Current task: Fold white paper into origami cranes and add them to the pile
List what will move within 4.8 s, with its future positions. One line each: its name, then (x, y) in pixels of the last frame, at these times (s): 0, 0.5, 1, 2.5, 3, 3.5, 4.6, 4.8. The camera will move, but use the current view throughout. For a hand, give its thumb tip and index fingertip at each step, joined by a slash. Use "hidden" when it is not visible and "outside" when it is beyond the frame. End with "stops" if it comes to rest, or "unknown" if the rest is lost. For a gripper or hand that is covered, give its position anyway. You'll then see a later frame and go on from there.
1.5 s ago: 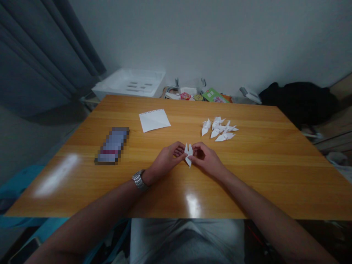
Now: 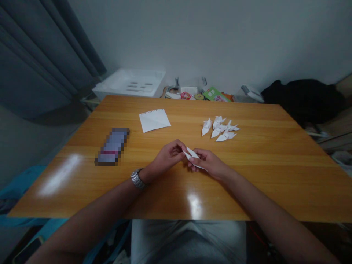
right hand: (190, 160)/(189, 160) (190, 156)/(189, 158) (190, 155)/(190, 153) (191, 153)/(191, 154) (191, 153)/(192, 156) (190, 154)/(190, 148) (190, 155)/(190, 156) (190, 155)/(190, 157)

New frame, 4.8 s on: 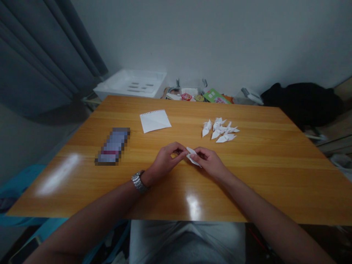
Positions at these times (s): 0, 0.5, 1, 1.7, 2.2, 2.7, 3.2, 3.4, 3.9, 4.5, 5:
white origami crane: (193, 156) (189, 153) (188, 150) (189, 152) (190, 150) (189, 151) (190, 163) (193, 160) (232, 149) (241, 137) (240, 138)
left hand: (187, 152)/(185, 153) (183, 147)/(181, 151) (181, 145)/(181, 148) (184, 149)/(181, 151) (183, 148)/(180, 149) (183, 147)/(179, 147) (186, 151)/(186, 151) (182, 147)/(184, 146) (183, 151)/(183, 153) stops
right hand: (190, 156)/(190, 158) (191, 155)/(194, 148) (192, 154)/(195, 154) (195, 152)/(195, 153) (198, 149)/(198, 152) (198, 151)/(198, 152) (194, 160)/(193, 159) (199, 157)/(198, 158) (238, 149)/(238, 150) (245, 138)/(246, 140) (253, 133)/(255, 136)

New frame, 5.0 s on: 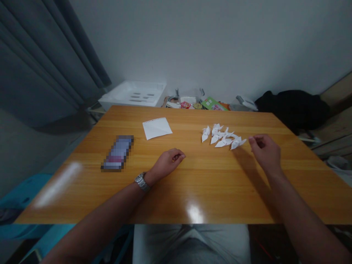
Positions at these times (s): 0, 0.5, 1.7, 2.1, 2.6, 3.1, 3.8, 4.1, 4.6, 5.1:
white notepaper sheet: (157, 128) (157, 128) (159, 128) (167, 138) (186, 160) (187, 160) (188, 161) (189, 159) (188, 156) (189, 156)
left hand: (185, 156)/(184, 158) (184, 157)/(184, 159) (163, 137)/(161, 136) (169, 146)/(166, 147) (189, 170)/(192, 168) (187, 162)/(185, 148) (187, 176)/(187, 157) (185, 177)/(186, 159) (184, 162)/(185, 159) (184, 158)/(182, 150)
right hand: (250, 138)/(252, 140) (194, 156)/(198, 160) (192, 156)/(196, 160) (196, 151)/(199, 157) (192, 156)/(189, 145) (189, 161)/(188, 148) (194, 161)/(195, 147) (194, 160)/(195, 145) (197, 163)/(196, 163) (197, 155)/(196, 153)

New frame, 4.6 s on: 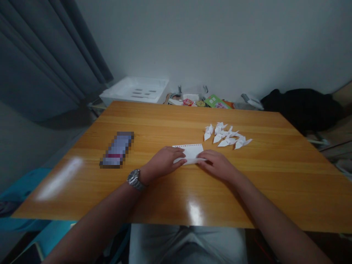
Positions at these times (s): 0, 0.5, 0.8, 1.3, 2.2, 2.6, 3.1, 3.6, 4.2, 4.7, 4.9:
white notepaper sheet: (189, 155) (191, 155) (191, 156) (191, 156) (194, 157) (193, 158) (194, 159) (194, 159) (193, 163) stops
left hand: (186, 161)/(186, 157) (185, 156)/(183, 148) (185, 156)/(183, 147) (183, 153)/(185, 149) (185, 150)/(186, 148) (185, 151)/(186, 149) (185, 151)/(187, 150) (186, 152)/(186, 150) (185, 154)/(186, 154) (186, 156)/(188, 155) (186, 152)/(187, 146)
right hand: (199, 162)/(197, 162) (199, 154)/(198, 151) (198, 155)/(196, 146) (199, 154)/(199, 150) (198, 153)/(197, 152) (199, 153)/(198, 153) (199, 153)/(198, 153) (199, 155)/(198, 154) (198, 158)/(197, 158) (194, 158)/(192, 162) (195, 157)/(193, 161)

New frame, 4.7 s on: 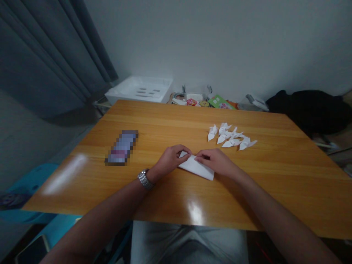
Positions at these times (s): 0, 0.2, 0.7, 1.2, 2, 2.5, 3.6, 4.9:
white notepaper sheet: (196, 166) (197, 165) (198, 155) (198, 155) (197, 154) (196, 162) (195, 163) (199, 158)
left hand: (189, 156)/(191, 155) (189, 152)/(190, 146) (191, 151)/(191, 151) (190, 150)/(190, 151) (185, 143)/(188, 144) (188, 146)/(187, 143) (188, 148)/(188, 147) (187, 145)/(187, 148)
right hand: (197, 158)/(195, 161) (198, 157)/(196, 161) (201, 150)/(199, 152) (201, 149)/(200, 152) (201, 150)/(199, 153) (198, 156)/(196, 159) (196, 157)/(195, 160) (199, 151)/(200, 156)

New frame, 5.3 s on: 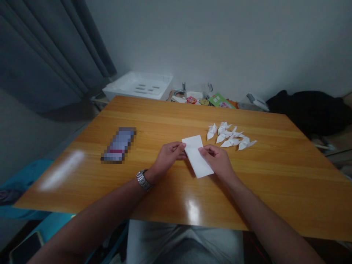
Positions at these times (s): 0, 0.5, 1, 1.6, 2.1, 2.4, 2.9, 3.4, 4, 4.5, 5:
white notepaper sheet: (197, 155) (198, 155) (197, 154) (197, 153) (198, 153) (198, 152) (198, 151) (195, 148) (196, 145) (196, 143) (197, 143)
left hand: (187, 145)/(188, 148) (190, 149)/(189, 152) (189, 148)/(191, 151) (192, 152)/(192, 154) (191, 152)/(192, 154) (193, 154)/(193, 158) (192, 154)/(191, 158) (189, 149)/(189, 152) (191, 151)/(189, 155) (190, 148)/(190, 152) (192, 152)/(190, 157)

